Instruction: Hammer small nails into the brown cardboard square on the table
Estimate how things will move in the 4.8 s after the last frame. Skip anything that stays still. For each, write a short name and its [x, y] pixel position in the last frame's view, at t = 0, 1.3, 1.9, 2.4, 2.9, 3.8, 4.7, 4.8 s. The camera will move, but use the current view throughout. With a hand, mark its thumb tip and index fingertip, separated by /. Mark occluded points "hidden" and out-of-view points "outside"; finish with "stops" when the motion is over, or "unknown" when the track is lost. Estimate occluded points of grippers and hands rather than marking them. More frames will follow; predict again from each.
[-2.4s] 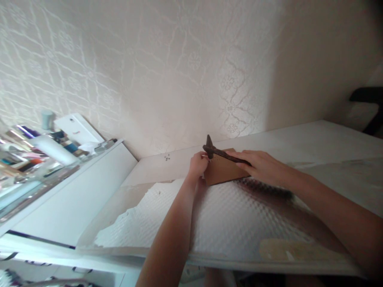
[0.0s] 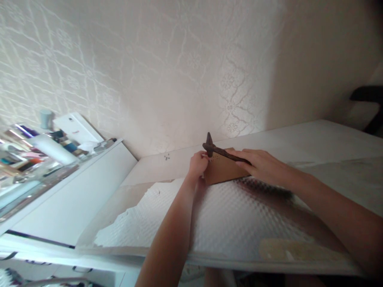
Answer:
hammer with dark wooden handle: [239, 159] [254, 149] [270, 147] [268, 149] [273, 155] stops
brown cardboard square: [226, 167] [226, 167] [226, 167] [226, 167] [237, 167] stops
small metal nail: hidden hidden hidden hidden hidden hidden [172, 154] [186, 151]
left hand: [206, 158]/[209, 155] [208, 158]/[209, 155] [208, 160]/[208, 155] [213, 161]/[207, 163] [228, 169]/[216, 155] [165, 160]/[161, 160] [172, 154]/[172, 155] [186, 151]/[186, 151]
right hand: [238, 162]/[224, 154] [252, 151]/[243, 139] [267, 150]/[264, 142] [267, 150]/[262, 145] [238, 158]/[235, 149] [232, 164]/[232, 158] stops

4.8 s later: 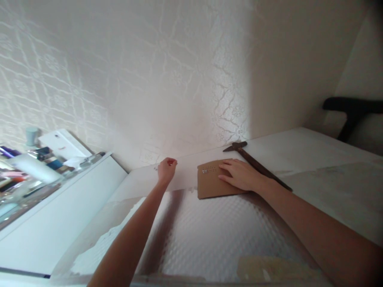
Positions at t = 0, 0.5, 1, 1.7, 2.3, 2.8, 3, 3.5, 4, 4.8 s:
hammer with dark wooden handle: [256, 165] [256, 165] [256, 165] [256, 165] [256, 165] [255, 163] [255, 163] [246, 170] [237, 169] [236, 168]
small metal nail: [176, 163] [201, 167] [190, 172] [195, 175] [197, 177] [195, 176] [194, 177] [192, 174] stops
left hand: [175, 162]/[176, 162] [205, 164]/[208, 163] [207, 165]/[209, 163] [208, 169]/[210, 168] [209, 170]/[211, 170] [210, 171]/[212, 169] [209, 168]/[211, 169] [206, 169]/[210, 166] [211, 186]/[202, 167] [213, 175]/[201, 165]
right hand: [220, 175]/[220, 169] [220, 176]/[220, 169] [222, 176]/[221, 168] [222, 176]/[221, 169] [222, 177]/[221, 169] [248, 161]/[249, 155] [252, 159]/[249, 153] [232, 161]/[234, 149] [229, 164]/[223, 154] [230, 165]/[222, 155]

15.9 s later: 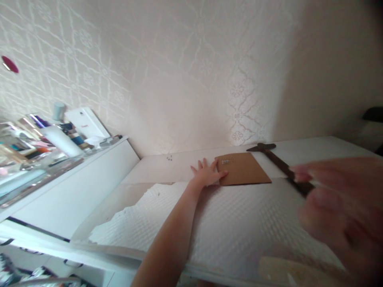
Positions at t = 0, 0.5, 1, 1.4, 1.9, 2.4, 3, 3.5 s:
small metal nail: hidden hidden hidden hidden hidden hidden [184, 147] [225, 153]

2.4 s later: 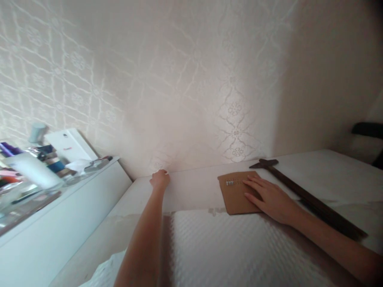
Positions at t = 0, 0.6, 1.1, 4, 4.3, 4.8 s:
small metal nail: hidden [183, 166] [229, 173] [231, 182] stops
left hand: [166, 176]/[166, 173] [180, 167]/[182, 166] [228, 172]/[230, 172] [231, 183]/[234, 181] stops
right hand: [247, 194]/[243, 183] [246, 193]/[243, 182] [245, 192]/[243, 181] [299, 154]/[291, 158] [280, 171]/[276, 172] [281, 178]/[277, 175]

